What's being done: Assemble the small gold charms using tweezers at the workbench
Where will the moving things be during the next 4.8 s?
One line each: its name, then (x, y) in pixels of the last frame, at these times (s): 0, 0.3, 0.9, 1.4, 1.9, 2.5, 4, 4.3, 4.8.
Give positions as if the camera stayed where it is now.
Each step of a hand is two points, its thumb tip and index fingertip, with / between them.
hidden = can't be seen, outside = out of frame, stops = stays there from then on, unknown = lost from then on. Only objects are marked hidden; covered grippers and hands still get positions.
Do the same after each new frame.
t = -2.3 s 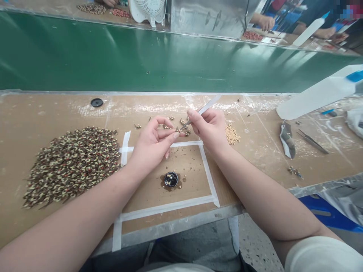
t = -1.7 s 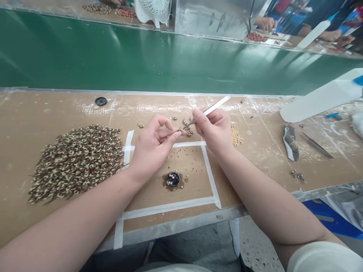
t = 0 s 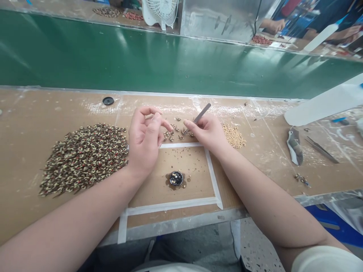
metal tweezers: (199, 118) (201, 116) (239, 99) (240, 106) (237, 107) (236, 107) (242, 105) (213, 112) (222, 125)
small gold charm: hidden hidden hidden hidden hidden hidden (178, 136) (184, 135) (186, 132)
left hand: (162, 113)/(159, 116) (110, 69)/(121, 83) (114, 129)/(114, 131) (121, 131)/(120, 130) (123, 123)/(119, 125) (179, 156)/(177, 160) (181, 142)/(171, 138) (183, 141)/(186, 141) (184, 132)/(187, 146)
right hand: (182, 121)/(200, 134) (187, 113)/(200, 131) (236, 86)/(222, 104) (235, 99)/(232, 111) (233, 102)/(238, 114) (231, 104)/(236, 115) (248, 92)/(229, 109) (220, 99)/(207, 116) (211, 128)/(199, 132)

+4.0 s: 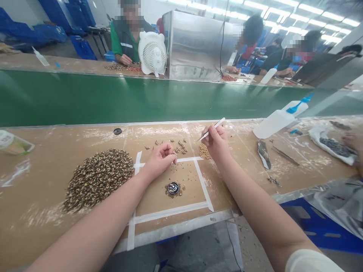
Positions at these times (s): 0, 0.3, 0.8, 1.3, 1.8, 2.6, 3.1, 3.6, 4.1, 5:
metal tweezers: (212, 130) (194, 136) (199, 143) (199, 138) stops
small gold charm: (174, 153) (178, 152) (180, 150) (178, 148) (181, 149) (182, 153) (182, 154) (181, 153) (181, 154) (178, 152)
left hand: (176, 157)/(169, 155) (178, 157)/(180, 157) (178, 150)/(181, 160) (178, 147)/(177, 158) (180, 149)/(182, 155) (181, 152)/(181, 162) (182, 153)/(179, 164) (181, 152)/(179, 163) (183, 152)/(178, 163) (181, 150)/(170, 160)
right hand: (212, 123)/(206, 133) (195, 129)/(191, 138) (192, 146)/(187, 149) (195, 136)/(188, 143) (199, 129)/(190, 138) (198, 130)/(190, 141) (198, 129)/(189, 141) (198, 131)/(190, 142) stops

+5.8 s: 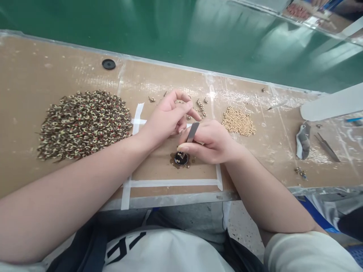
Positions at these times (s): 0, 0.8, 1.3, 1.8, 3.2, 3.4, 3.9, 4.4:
metal tweezers: (190, 138) (182, 145) (228, 97) (224, 101) (184, 138) (183, 138) (185, 137) (223, 102)
left hand: (191, 104)/(188, 104) (195, 102)/(191, 104) (196, 107)/(198, 103) (197, 107)/(195, 103) (197, 109)/(196, 106) (195, 109)/(196, 106) (197, 109)/(196, 105) (198, 109)/(200, 103)
right hand: (178, 151)/(189, 152) (171, 159)/(182, 157) (237, 76)/(217, 101) (234, 80)/(202, 105) (173, 152)/(187, 151) (173, 154)/(186, 153) (173, 152)/(186, 153) (240, 66)/(217, 93)

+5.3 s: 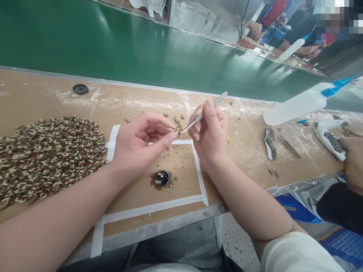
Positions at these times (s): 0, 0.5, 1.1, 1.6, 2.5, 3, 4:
small gold charm: (178, 131) (179, 132) (178, 132) (177, 132) (174, 132) (175, 132) (172, 127)
left hand: (176, 135)/(171, 130) (178, 137)/(172, 131) (176, 136)/(171, 131) (175, 135)/(170, 132) (172, 136)/(169, 132) (173, 135)/(167, 132) (176, 130)/(160, 118)
right hand: (214, 95)/(191, 114) (209, 98)/(192, 114) (207, 100)/(187, 118) (206, 100)/(187, 116) (206, 100)/(191, 114) (208, 100)/(191, 118) (209, 97)/(189, 108)

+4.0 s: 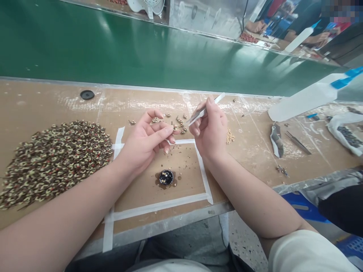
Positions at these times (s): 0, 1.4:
metal tweezers: (203, 112) (223, 95)
left hand: (178, 130)/(162, 119) (175, 134)/(176, 133)
right hand: (209, 96)/(190, 108) (232, 77)/(211, 98)

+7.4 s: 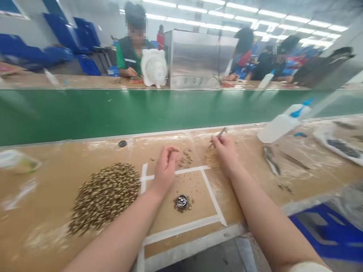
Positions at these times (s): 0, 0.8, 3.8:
right hand: (213, 135)/(213, 143) (209, 135)/(204, 143) unknown

